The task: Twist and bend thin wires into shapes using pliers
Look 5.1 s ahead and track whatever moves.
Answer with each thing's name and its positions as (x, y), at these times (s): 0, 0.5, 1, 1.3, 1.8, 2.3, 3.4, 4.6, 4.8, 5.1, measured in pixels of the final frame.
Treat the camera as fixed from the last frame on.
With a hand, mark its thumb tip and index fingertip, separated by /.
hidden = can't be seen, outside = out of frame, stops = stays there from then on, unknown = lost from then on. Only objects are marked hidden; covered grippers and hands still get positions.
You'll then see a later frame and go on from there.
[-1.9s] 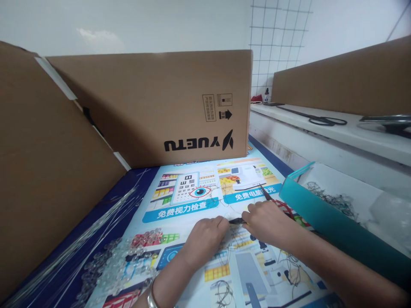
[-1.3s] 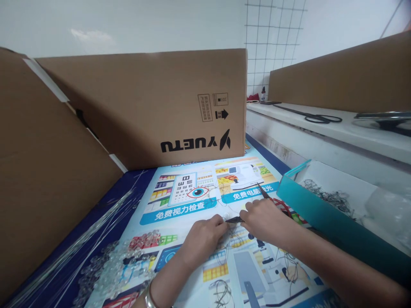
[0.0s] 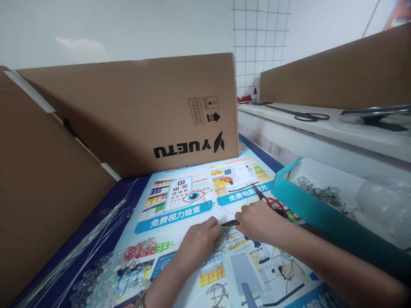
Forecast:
yellow-handled needle-nose pliers: (238, 222) (237, 223) (237, 224) (236, 224) (236, 224) (235, 226) stops
thin bent silver wire: (222, 227) (220, 227) (219, 227) (219, 227) (218, 227) (216, 227) (215, 231) stops
left hand: (213, 234)/(218, 237) (215, 233)/(218, 238) (216, 231)/(217, 237) (218, 231)/(218, 236) (214, 224)/(216, 226) (212, 223)/(216, 226) (209, 222)/(212, 228) (211, 225)/(213, 232) stops
right hand: (238, 226)/(243, 221) (236, 227)/(242, 223) (235, 226)/(241, 224) (235, 228)/(241, 224) (235, 228)/(241, 225) (234, 228)/(240, 225) (243, 228)/(241, 231) (234, 233)/(239, 229) stops

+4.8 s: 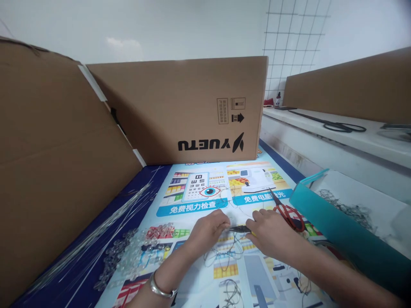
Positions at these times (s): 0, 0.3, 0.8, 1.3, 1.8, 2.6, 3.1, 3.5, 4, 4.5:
right hand: (249, 233)/(254, 231) (248, 233)/(253, 231) (249, 233)/(253, 231) (249, 231)/(253, 230) (249, 233)/(255, 230) (262, 231)/(258, 235) (260, 229)/(258, 232) (259, 229)/(255, 231) (251, 233)/(255, 231) (248, 234)/(253, 230)

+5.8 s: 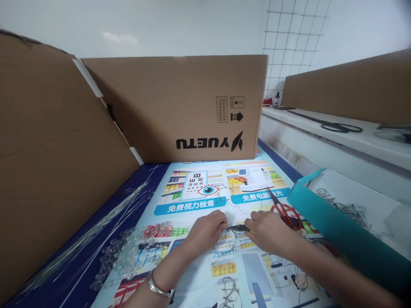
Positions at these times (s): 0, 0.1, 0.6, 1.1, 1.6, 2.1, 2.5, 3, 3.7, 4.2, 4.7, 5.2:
yellow-handled needle-nose pliers: (247, 228) (249, 227) (248, 228) (246, 229) (247, 229) (250, 226) (248, 228) (248, 228) (248, 228) (249, 231) (246, 240) (246, 241)
right hand: (247, 232)/(252, 229) (247, 231)/(252, 228) (247, 233)/(252, 229) (247, 234)/(252, 231) (247, 233)/(251, 232) (248, 231)/(252, 227) (247, 232)/(252, 229) (248, 232)/(252, 230) (247, 232)/(252, 230) (250, 235)/(254, 232) (248, 245)/(250, 240) (247, 245)/(251, 240)

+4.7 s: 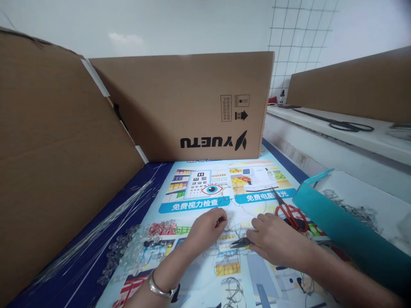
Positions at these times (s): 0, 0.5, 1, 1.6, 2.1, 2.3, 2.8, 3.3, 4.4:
yellow-handled needle-nose pliers: (250, 241) (251, 242) (251, 236) (251, 226) (251, 225) (251, 223) stops
thin bent silver wire: (229, 221) (227, 221) (224, 221) (213, 200) (187, 185) (198, 187) (218, 226) (236, 281) (233, 294)
left hand: (223, 222)/(226, 224) (222, 221)/(224, 222) (220, 218)/(223, 222) (210, 198)/(211, 201) (182, 185)/(188, 191) (196, 186)/(196, 192) (212, 223)/(222, 229) (229, 278)/(231, 282) (233, 284)/(235, 296)
right hand: (253, 246)/(255, 241) (251, 247)/(255, 241) (251, 240)/(255, 236) (250, 233)/(246, 221) (250, 231)/(247, 221) (250, 230)/(247, 220) (250, 225)/(249, 217) stops

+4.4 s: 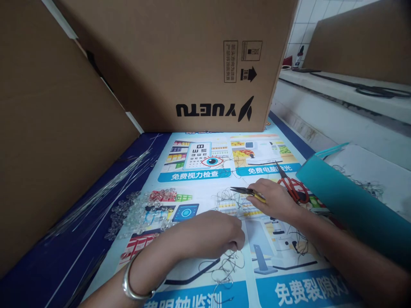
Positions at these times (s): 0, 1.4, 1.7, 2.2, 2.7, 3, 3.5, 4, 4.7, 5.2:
yellow-handled needle-nose pliers: (252, 192) (253, 194) (252, 194) (252, 195) (253, 194) (254, 194) (254, 195) (253, 195) (261, 194) (256, 201)
thin curved silver wire: hidden hidden hidden hidden (240, 276) (237, 265) (242, 276) (241, 265) (238, 217) (242, 216)
left hand: (233, 245)/(234, 255) (235, 238)/(235, 243) (235, 255)/(235, 260) (242, 270)/(239, 277) (234, 273)/(242, 283) (231, 260)/(238, 258) (239, 269)/(252, 274) (241, 258)/(250, 256) (239, 209)/(241, 210) (242, 209)/(243, 212)
right hand: (250, 197)/(249, 189) (251, 198)/(249, 191) (250, 199)/(249, 191) (250, 199)/(249, 191) (251, 200)/(250, 191) (251, 199)/(249, 190) (251, 200)/(249, 191) (251, 200)/(249, 191) (254, 201)/(254, 204) (247, 219)/(246, 210)

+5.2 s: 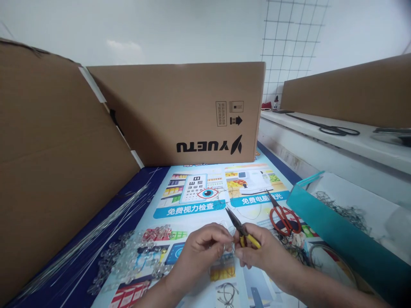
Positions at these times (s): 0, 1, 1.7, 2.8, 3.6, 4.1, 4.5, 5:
yellow-handled needle-nose pliers: (245, 234) (248, 234) (245, 228) (238, 242) stops
thin curved silver wire: (232, 250) (235, 240) (221, 229) (218, 223) stops
left hand: (232, 242)/(232, 246) (235, 236)/(232, 249) (218, 221)/(214, 230) (215, 218)/(211, 225) (217, 220)/(208, 230) (217, 221)/(210, 230) (218, 222)/(211, 230) (218, 224)/(214, 232)
right hand: (238, 253)/(236, 244) (246, 240)/(242, 236) (245, 236)/(242, 226) (237, 244)/(236, 258) (235, 245)/(235, 259) stops

